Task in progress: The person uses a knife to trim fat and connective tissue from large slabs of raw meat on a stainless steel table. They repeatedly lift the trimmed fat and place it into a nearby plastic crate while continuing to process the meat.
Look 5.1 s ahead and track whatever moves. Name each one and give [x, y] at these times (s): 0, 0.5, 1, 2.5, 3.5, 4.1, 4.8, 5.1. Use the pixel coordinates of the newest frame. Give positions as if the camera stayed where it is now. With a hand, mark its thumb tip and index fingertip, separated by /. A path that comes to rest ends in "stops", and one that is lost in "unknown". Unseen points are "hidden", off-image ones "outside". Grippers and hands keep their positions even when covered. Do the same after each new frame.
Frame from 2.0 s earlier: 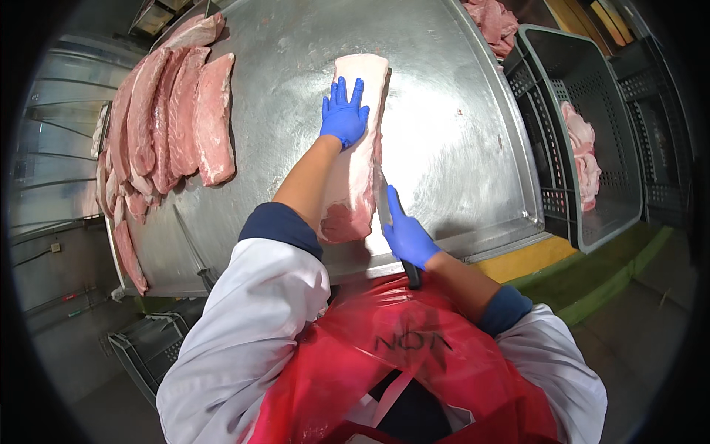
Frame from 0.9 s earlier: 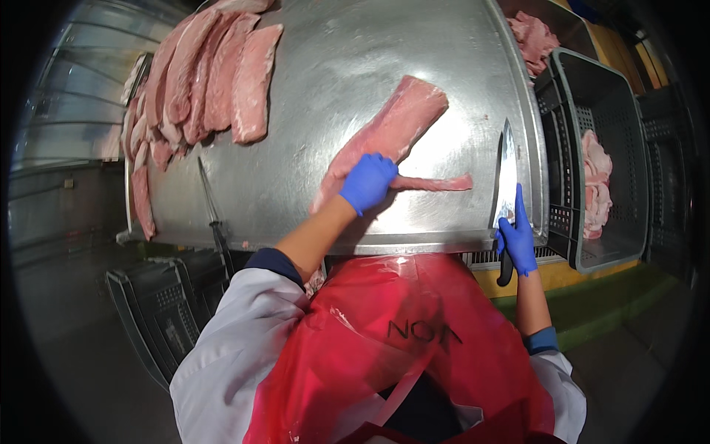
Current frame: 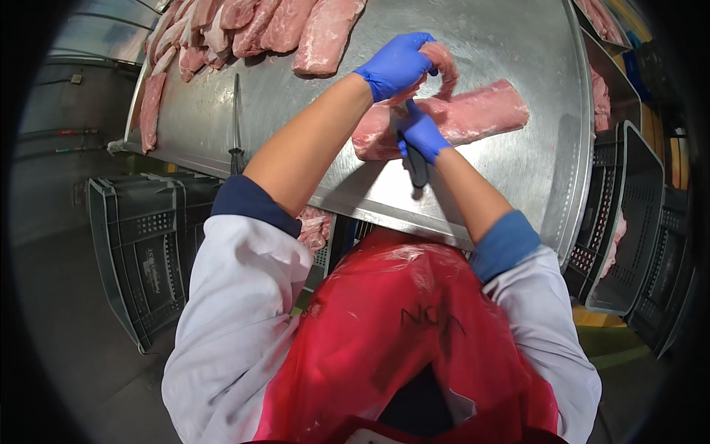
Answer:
large black-handled knife: [404, 133] [392, 154] [405, 209] [441, 127] [423, 114] [469, 146] [513, 219] [477, 150]
pork loin with fat cap: [446, 120] [446, 120] [446, 120] [459, 164] [460, 156] [446, 154] [434, 152] [434, 152]
long pink meat strip: [439, 60] [267, 187] [231, 201] hidden hidden hidden hidden hidden
fatty meat strip: hidden hidden hidden hidden [407, 101] [370, 111] [282, 202] [234, 266]
left hand: [433, 62]/[437, 65] [242, 194]/[244, 180] [212, 218]/[209, 204] [385, 116]/[386, 111] [391, 80]/[391, 73] [344, 87]/[345, 83] [202, 210]/[185, 198] [189, 278]/[183, 274]
right hand: [400, 134]/[408, 103] [406, 158]/[386, 123] [415, 203]/[392, 176] [454, 135]/[428, 112] [452, 123]/[418, 108] [492, 150]/[455, 138] [543, 218]/[505, 208] [492, 170]/[470, 132]

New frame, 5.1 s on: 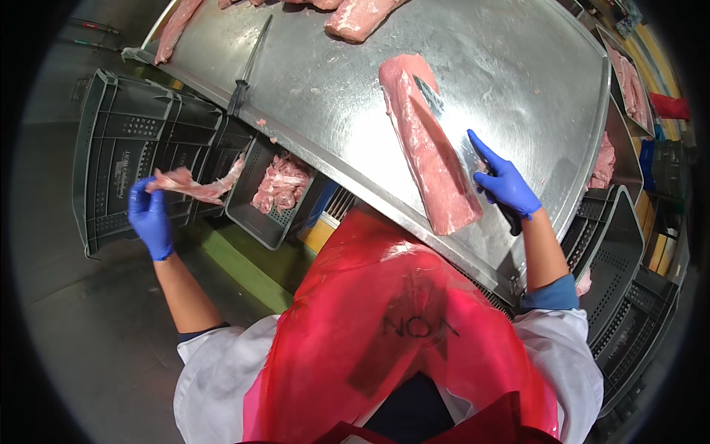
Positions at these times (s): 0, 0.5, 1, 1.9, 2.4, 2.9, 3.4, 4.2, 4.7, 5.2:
large black-handled knife: [470, 153] [444, 132] [504, 193] [454, 171] [493, 209] [502, 225] [502, 281] [538, 264] [521, 268] [522, 251]
pork loin with fat cap: [428, 144] [428, 144] [428, 144] [419, 141] [420, 140] [424, 143] [448, 146] [487, 173] [465, 165] [463, 160]
small meat scrap: hidden hidden hidden [396, 142] [330, 132] hidden hidden hidden hidden hidden
left hand: [153, 185]/[149, 178] [243, 188]/[233, 171] [356, 151]/[353, 131] [393, 127]/[391, 124] [323, 133]/[321, 127] [394, 148]/[409, 133] [457, 122]/[453, 112] [466, 177]/[494, 155] [498, 224]/[496, 216] [504, 206]/[504, 201]
right hand: [479, 176]/[470, 135] [469, 147]/[441, 120] [534, 219]/[509, 182] [468, 181]/[441, 152] [521, 225]/[493, 191] [497, 233]/[516, 201] [489, 293]/[516, 273] [521, 275]/[548, 264] [510, 274]/[537, 266] [511, 256]/[538, 247]

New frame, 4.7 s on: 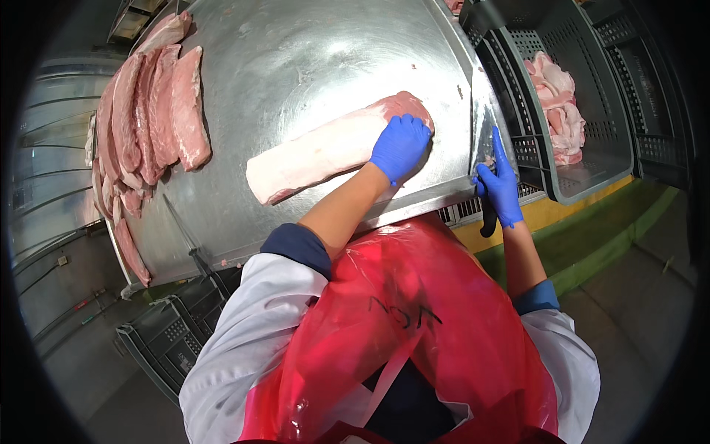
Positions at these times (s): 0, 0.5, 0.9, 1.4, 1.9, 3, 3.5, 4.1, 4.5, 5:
large black-handled knife: [484, 150] [469, 135] [466, 136] [414, 91] [398, 97] [442, 115] [415, 146] [381, 126] [376, 143] [378, 175]
pork loin with fat cap: [338, 147] [333, 143] [328, 140] [320, 136] [316, 135] [319, 138] [327, 138] [325, 134] stops
long strip of fat: hidden hidden hidden hidden hidden hidden hidden [357, 96] [342, 94] [315, 99]
left hand: [423, 143]/[416, 139] [415, 122]/[411, 119] [401, 112]/[398, 110] [387, 98]/[385, 96] [383, 88]/[380, 89] [379, 112]/[372, 100] [373, 92]/[367, 91] [354, 70]/[346, 67] [344, 57]/[338, 62] [296, 48]/[309, 58]
right hand: [479, 166]/[497, 129] [465, 151]/[479, 114] [462, 151]/[473, 113] [417, 107]/[422, 72] [404, 123]/[407, 87] [440, 133]/[448, 97] [417, 158]/[407, 120] [382, 136]/[366, 99] [378, 148]/[362, 112] [386, 183]/[364, 145]

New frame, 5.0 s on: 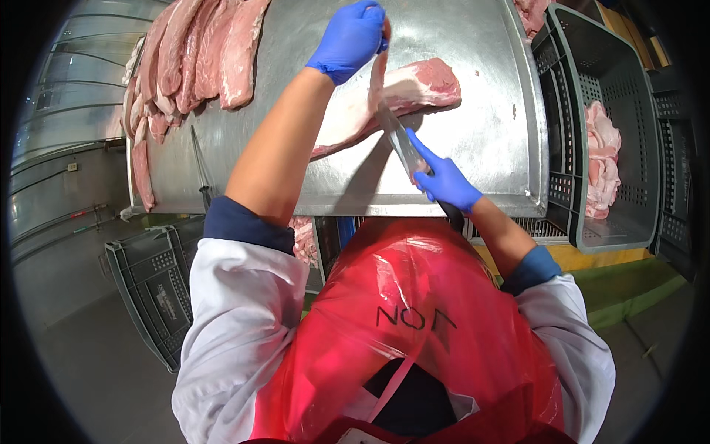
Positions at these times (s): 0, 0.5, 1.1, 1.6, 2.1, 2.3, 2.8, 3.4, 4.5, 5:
large black-handled knife: [415, 164] [367, 128] [337, 179] [303, 140] [288, 190] [340, 155] [306, 124] [383, 178] [358, 181] [335, 174]
pork loin with fat cap: [372, 105] [380, 99] [358, 114] [326, 127] [360, 111] [360, 111] [367, 108] [362, 111] [355, 112] [353, 114]
long strip of fat: [378, 69] [358, 78] [275, 120] [204, 147] outside hidden hidden hidden hidden hidden
flat pink meat trimming: hidden hidden hidden hidden hidden hidden hidden [303, 146] [294, 152] [292, 170]
left hand: [376, 15]/[385, 29] outside/[383, 13] [283, 2]/[290, 17] [132, 14]/[153, 20] unknown
right hand: [420, 175]/[410, 131] [366, 129]/[363, 91] [336, 174]/[338, 138] [300, 156]/[305, 123] [295, 192]/[278, 154] [336, 162]/[329, 123] [326, 130]/[304, 110] [403, 185]/[378, 159] [378, 187]/[354, 156] [353, 181]/[326, 155]

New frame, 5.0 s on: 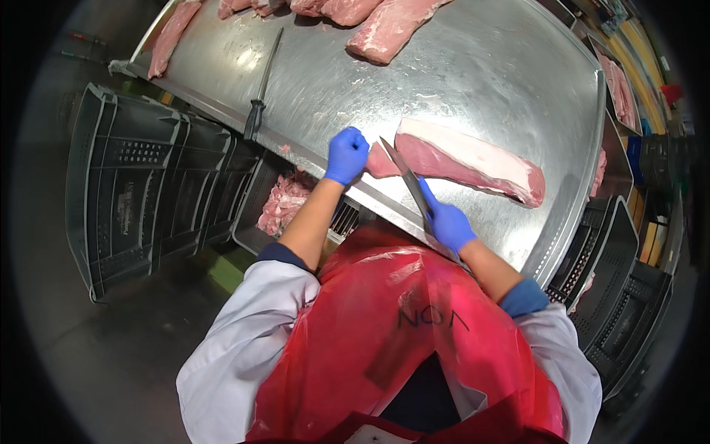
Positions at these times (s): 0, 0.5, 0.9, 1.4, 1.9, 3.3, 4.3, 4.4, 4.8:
large black-handled knife: [417, 193] [405, 165] [509, 161] [516, 177] [484, 156] [523, 268] [511, 240] [510, 241] [528, 278]
thin strip of sinew: hidden hidden hidden hidden [454, 170] [438, 188] [463, 208] [464, 210] [417, 211]
left hand: [363, 141]/[359, 142] [380, 171]/[374, 161] [291, 190]/[279, 183] [441, 142]/[438, 143] [450, 157]/[450, 162] [419, 179]/[416, 170] [452, 202]/[452, 200] [452, 204]/[452, 202] [402, 213]/[402, 212]
right hand: [428, 210]/[423, 173] [419, 189]/[414, 154] [510, 184]/[516, 153] [512, 185]/[531, 162] [483, 168]/[496, 138] [531, 284]/[532, 251] [516, 248]/[500, 221] [516, 249]/[500, 223] [544, 283]/[528, 260]

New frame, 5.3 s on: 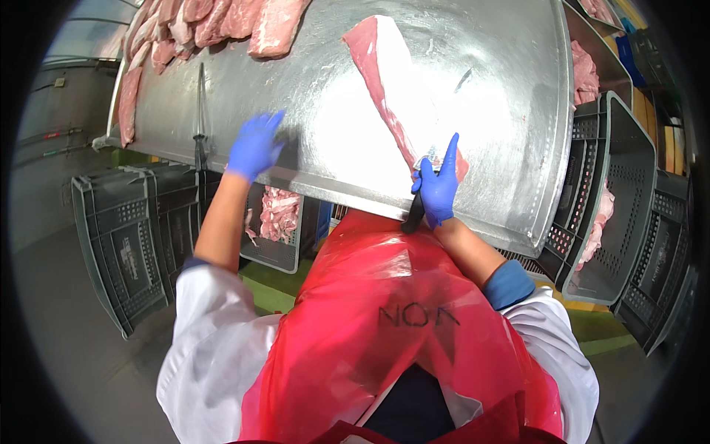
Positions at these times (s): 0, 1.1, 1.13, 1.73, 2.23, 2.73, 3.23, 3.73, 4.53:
large black-handled knife: [437, 153] [451, 167] [454, 161] [444, 171] [506, 211] [460, 105] [452, 155] [435, 141] [395, 125]
pork loin with fat cap: [402, 100] [406, 122] [408, 121] [410, 115] [413, 111] [411, 110] [411, 113] [416, 115] [407, 113]
wide flap of fat: hidden hidden hidden hidden hidden [440, 76] [427, 74] [429, 72] [395, 66]
left hand: [284, 145]/[286, 112] [382, 142]/[399, 99] [381, 143]/[399, 100] [391, 136]/[409, 94] [452, 122]/[449, 97] [444, 85]/[429, 84] [433, 81]/[421, 81] [434, 67]/[428, 71] [393, 31]/[394, 35]
right hand: [425, 161]/[456, 135] [448, 172]/[477, 147] [446, 173]/[476, 148] [443, 166]/[468, 141] [499, 218]/[522, 188] [456, 118]/[471, 87] [456, 170]/[458, 129] [434, 141]/[436, 101] [395, 123]/[400, 92]

